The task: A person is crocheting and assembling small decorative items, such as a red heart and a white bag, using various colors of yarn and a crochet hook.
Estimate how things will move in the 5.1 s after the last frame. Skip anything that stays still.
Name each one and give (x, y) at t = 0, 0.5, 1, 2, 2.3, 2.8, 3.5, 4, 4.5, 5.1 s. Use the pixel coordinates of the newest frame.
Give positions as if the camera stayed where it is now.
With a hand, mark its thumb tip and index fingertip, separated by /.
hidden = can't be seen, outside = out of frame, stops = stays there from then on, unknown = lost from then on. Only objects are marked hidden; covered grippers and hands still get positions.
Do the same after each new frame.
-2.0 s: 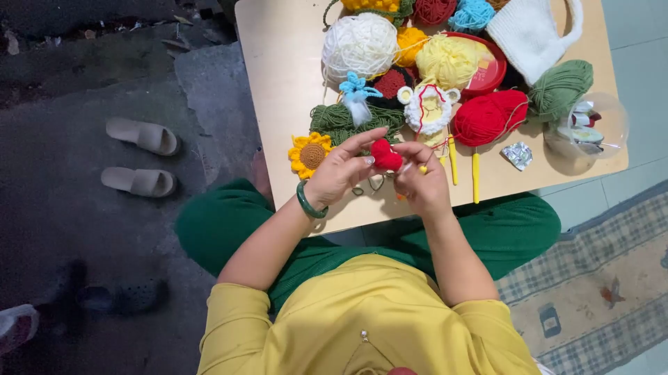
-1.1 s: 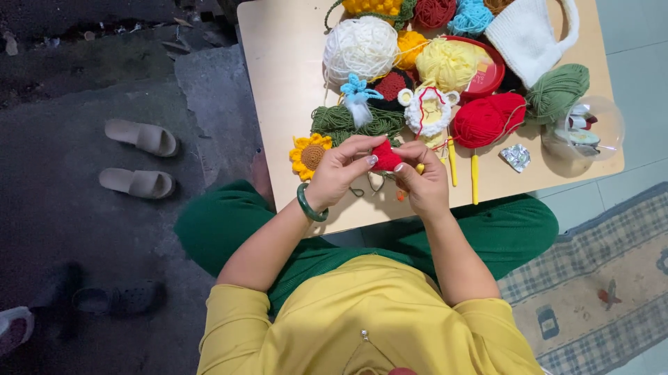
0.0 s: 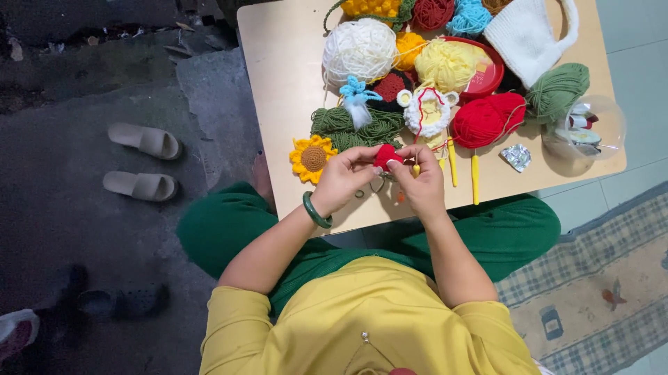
small red crocheted heart: (387, 156) (376, 154) (349, 121) (377, 143) (375, 146) (380, 153) (369, 148) (362, 150) (377, 176) (498, 128)
yellow crochet hook: (415, 170) (420, 171) (425, 172) hidden hidden hidden (428, 175) (457, 196) (417, 195) (488, 176)
left hand: (379, 171)/(381, 146) (384, 165)/(378, 129) (298, 111)/(335, 95) (367, 148)/(370, 123) (365, 151)/(370, 126) (369, 162)/(376, 131) (363, 158)/(373, 123) (357, 134)/(370, 122) (369, 145)/(392, 154) (361, 137)/(379, 137)
right hand: (391, 161)/(398, 152) (412, 154)/(401, 147) (413, 155)/(411, 143) (379, 156)/(390, 138) (379, 165)/(386, 147) (374, 171)/(391, 141) (407, 168)/(414, 144) (436, 184)/(440, 167) (394, 187)/(397, 161) (497, 142)/(510, 125)

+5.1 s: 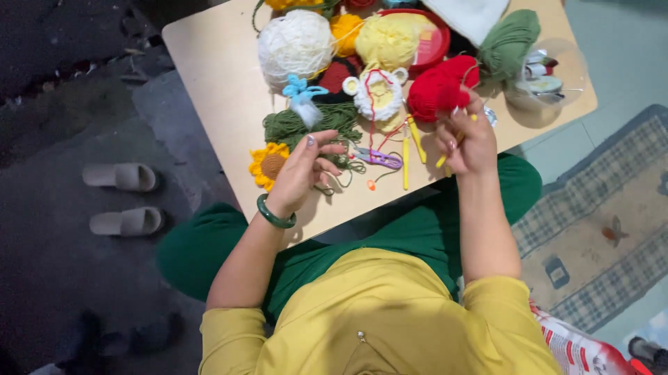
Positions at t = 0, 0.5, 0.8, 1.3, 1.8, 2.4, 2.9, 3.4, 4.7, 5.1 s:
small red crocheted heart: (451, 98) (446, 41) (468, 77) (461, 136) (461, 134) (465, 125) (353, 113) (325, 127) (337, 151) (332, 145)
yellow crochet hook: (451, 149) (457, 95) (491, 111) (498, 131) (509, 137) (493, 134) (395, 114) (368, 131) (364, 149) (390, 145)
left hand: (311, 138)/(333, 132) (320, 143)/(341, 142) (327, 147)/(342, 145) (338, 155)/(346, 148) (339, 156)/(348, 146) (342, 160)/(350, 148) (336, 140)/(329, 101) (319, 136)/(315, 103) (335, 161)/(334, 137) (331, 155)/(326, 134)
right hand: (453, 112)/(461, 92) (440, 68)/(455, 43) (476, 90)/(477, 81) (470, 140)/(464, 122) (477, 141)/(484, 120) (459, 133)/(481, 119) (358, 117)/(373, 78) (334, 129)/(331, 107) (347, 136)/(348, 133) (364, 135)/(361, 121)

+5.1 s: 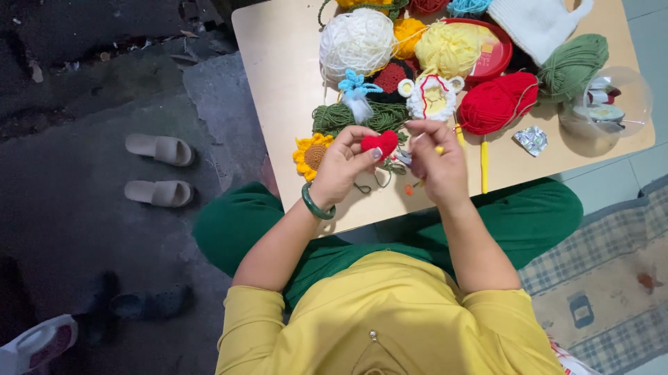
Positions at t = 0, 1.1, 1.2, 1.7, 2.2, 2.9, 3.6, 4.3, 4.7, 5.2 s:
small red crocheted heart: (380, 144) (394, 162) (395, 162) (387, 151) (462, 118) (556, 122) (510, 152) stops
yellow crochet hook: (438, 151) (414, 197) (415, 192) (417, 165) (489, 139) (572, 166) (619, 193) (555, 226) (441, 149) (434, 161)
left hand: (378, 152)/(375, 132) (386, 170)/(389, 149) (387, 168)/(390, 149) (380, 155)/(380, 139) (363, 148)/(365, 128) (272, 182)/(275, 175) (250, 224)/(238, 215) (395, 177)/(375, 184) (400, 121)/(406, 125) (394, 145)/(399, 146)
right hand: (414, 137)/(413, 124) (413, 153)/(400, 151) (408, 156)/(400, 152) (388, 157)/(392, 136) (466, 121)/(470, 111) (575, 122)/(565, 135) (597, 175)/(609, 158) (550, 204)/(551, 205) (415, 134)/(410, 124) (405, 147)/(400, 139)

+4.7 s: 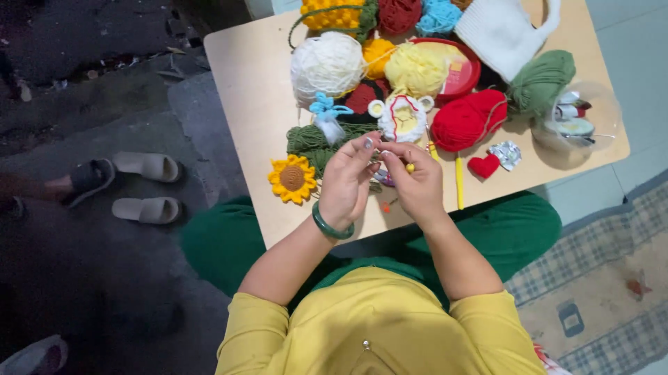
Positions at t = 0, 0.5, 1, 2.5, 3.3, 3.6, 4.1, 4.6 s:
bright red yarn skein: (469, 120) (469, 120) (469, 120) (469, 120) (492, 111) (523, 112) (304, 179) (160, 312)
yellow crochet hook: (410, 168) (404, 181) (413, 189) (507, 186) hidden hidden (472, 233) (457, 270)
yellow crochet hook: (459, 181) (459, 181) (459, 181) (459, 181) (459, 181) (459, 181) (459, 181) (442, 214)
left hand: (369, 142)/(376, 145) (363, 166)/(369, 167) (383, 192)/(381, 183) (394, 213)/(381, 209) (329, 193)/(328, 200) (343, 190)/(340, 176) (292, 196)/(278, 162) (149, 340)/(139, 302)
right hand: (385, 153)/(379, 145) (375, 167)/(370, 160) (385, 179)/(382, 172) (486, 159)/(485, 170) (508, 129)/(509, 108) (562, 149)/(549, 139) (440, 222)/(432, 211) (436, 239)/(438, 231)

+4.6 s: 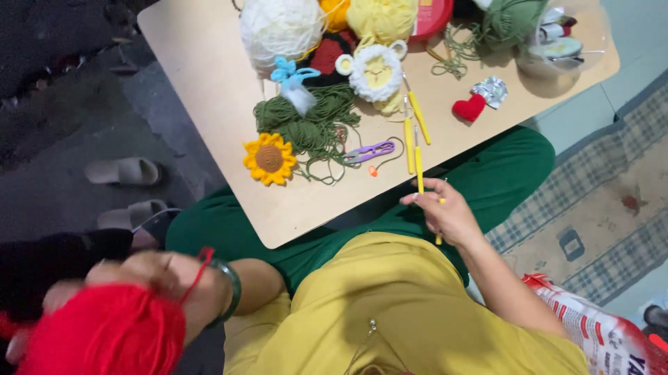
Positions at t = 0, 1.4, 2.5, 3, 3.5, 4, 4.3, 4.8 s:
bright red yarn skein: (102, 333) (180, 112) (185, 104) (186, 105) (189, 109) (201, 104) (175, 104) (302, 45)
yellow crochet hook: (440, 221) (453, 180) (461, 184) (454, 190) (456, 191) (455, 193) (463, 195) (459, 123)
yellow crochet hook: (419, 167) (428, 101) stops
left hand: (97, 364)/(75, 328) (136, 104)/(152, 111) (141, 90)/(155, 97) (143, 93)/(158, 97) (147, 98)/(161, 98) (176, 87)/(176, 92) (147, 105)/(137, 104) (263, 19)/(269, 7)
right hand: (415, 194)/(417, 185) (458, 137)/(457, 142) (461, 141)/(458, 146) (447, 142)/(443, 147) (451, 146)/(443, 150) (452, 149)/(445, 149) (446, 147)/(447, 163) (415, 116)/(413, 97)

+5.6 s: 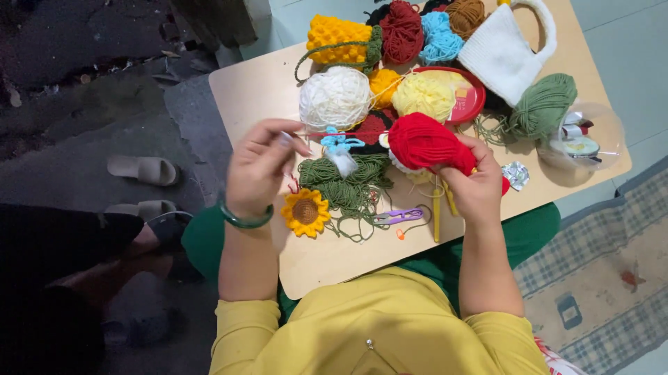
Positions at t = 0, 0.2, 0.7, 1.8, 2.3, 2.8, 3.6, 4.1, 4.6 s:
bright red yarn skein: (431, 145) (429, 147) (478, 145) (507, 122) (496, 121) stops
yellow crochet hook: (473, 171) (471, 183) (468, 211) (513, 181) (527, 183) (404, 188) (439, 210) (480, 195) (469, 184)
left hand: (288, 138)/(299, 120) (233, 124)/(235, 108) (87, 155)/(59, 139) (111, 221)/(109, 215) (324, 159)/(340, 126) (357, 184)/(372, 148) (296, 148)/(293, 142) (324, 222)/(328, 214) (334, 224)/(342, 216)
right hand: (433, 164)/(451, 136) (450, 152)/(445, 157) (503, 158)/(485, 159) (522, 136)/(527, 132) (508, 160)/(515, 146) (370, 185)/(376, 158) (420, 188)/(415, 186) (451, 180)/(457, 194) (438, 171)/(443, 186)

